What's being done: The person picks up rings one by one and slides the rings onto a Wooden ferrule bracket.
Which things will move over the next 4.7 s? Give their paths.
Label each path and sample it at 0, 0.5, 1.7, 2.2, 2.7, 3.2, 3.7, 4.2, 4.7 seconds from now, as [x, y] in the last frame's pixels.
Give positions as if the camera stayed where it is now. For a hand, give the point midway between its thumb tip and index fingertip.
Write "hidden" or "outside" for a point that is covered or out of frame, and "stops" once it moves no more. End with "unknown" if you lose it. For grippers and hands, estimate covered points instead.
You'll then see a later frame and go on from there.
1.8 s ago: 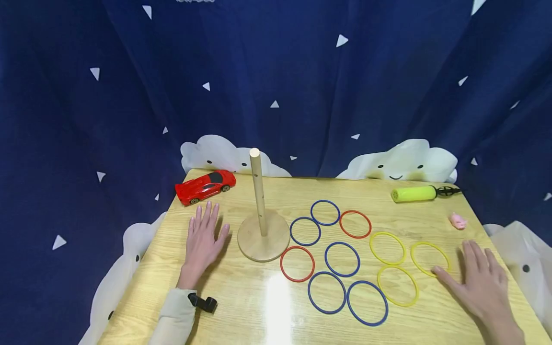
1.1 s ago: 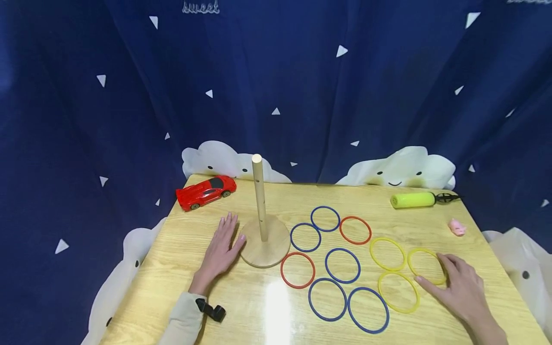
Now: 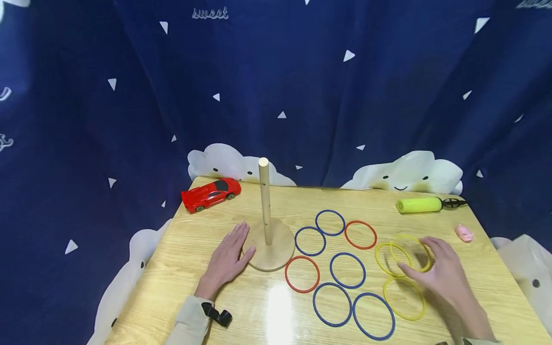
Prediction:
yellow plastic ring: [411, 253] [368, 218] [283, 166] [276, 183] [277, 212] [275, 230] [275, 234] stops
right hand: [412, 253] [370, 218] [287, 168] [280, 184] [279, 211] [277, 230] [276, 233] [288, 227] [319, 237]

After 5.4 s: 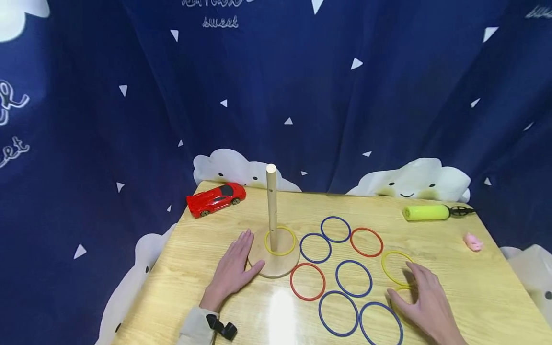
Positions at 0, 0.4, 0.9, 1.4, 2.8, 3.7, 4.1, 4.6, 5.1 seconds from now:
yellow plastic ring: [411, 309] [411, 309] [412, 308] [413, 311] [414, 290] [390, 231] [366, 206] [320, 185] [292, 169]
right hand: [398, 276] [411, 285] [413, 299] [417, 310] [417, 292] [394, 235] [370, 207] [326, 187] [299, 172]

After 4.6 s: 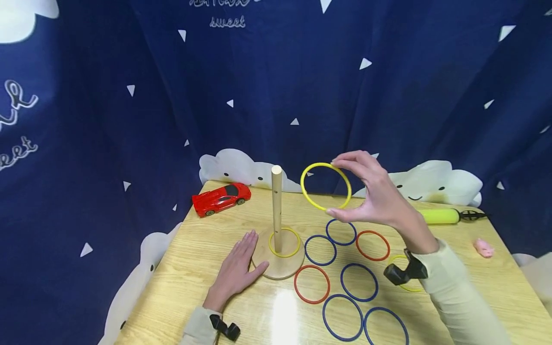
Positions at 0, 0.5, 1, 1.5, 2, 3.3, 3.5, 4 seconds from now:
yellow plastic ring: [326, 187] [298, 171] [289, 189] [289, 217] [288, 240] [285, 258] stops
right hand: [332, 189] [305, 174] [296, 192] [295, 218] [292, 240] [337, 249] [356, 250] [395, 259]

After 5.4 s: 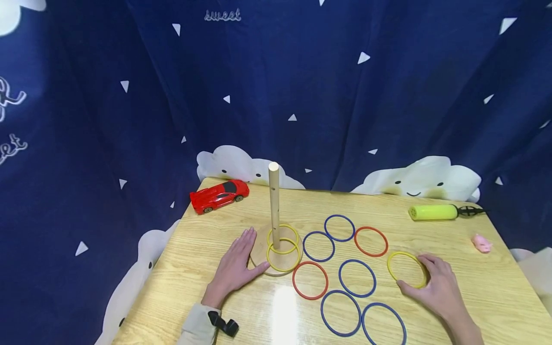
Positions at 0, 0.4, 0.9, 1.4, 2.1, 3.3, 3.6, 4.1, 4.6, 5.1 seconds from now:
yellow plastic ring: [407, 270] [404, 270] [397, 260] [382, 243] [352, 204] [290, 171] [284, 191] [280, 237] [279, 244] [276, 241]
right hand: [409, 270] [406, 269] [399, 260] [386, 243] [356, 205] [296, 172] [289, 192] [283, 235] [282, 244] [279, 238]

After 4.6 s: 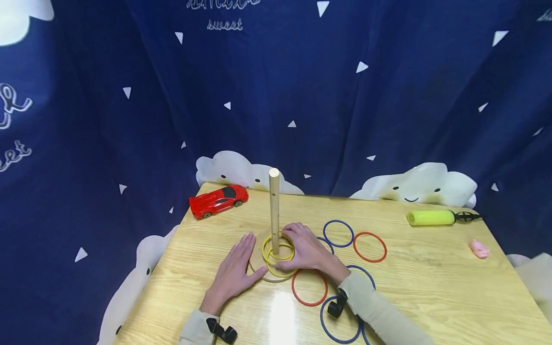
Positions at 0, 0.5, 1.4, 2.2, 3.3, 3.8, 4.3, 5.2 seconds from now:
red plastic ring: [370, 247] [370, 247] [370, 247] [371, 246] [373, 247] [371, 236] [352, 209] [316, 172]
right hand: [282, 249] [278, 243] [341, 234] [373, 246] [376, 248] [374, 237] [357, 211] [320, 174]

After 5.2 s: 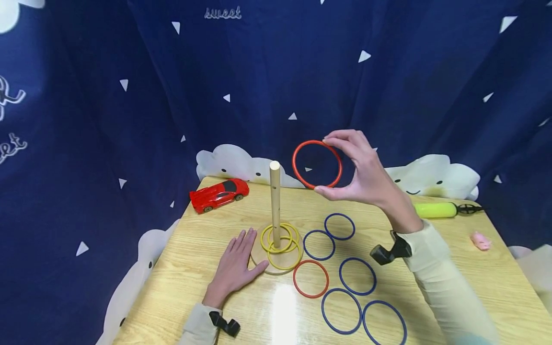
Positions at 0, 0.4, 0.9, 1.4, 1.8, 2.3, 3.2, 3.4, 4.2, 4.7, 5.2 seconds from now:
red plastic ring: [317, 165] [293, 166] [281, 201] [283, 234] [285, 247] [283, 253] stops
right hand: [321, 167] [298, 169] [286, 202] [285, 235] [288, 247] [296, 253] [356, 267] [360, 265] [362, 272] stops

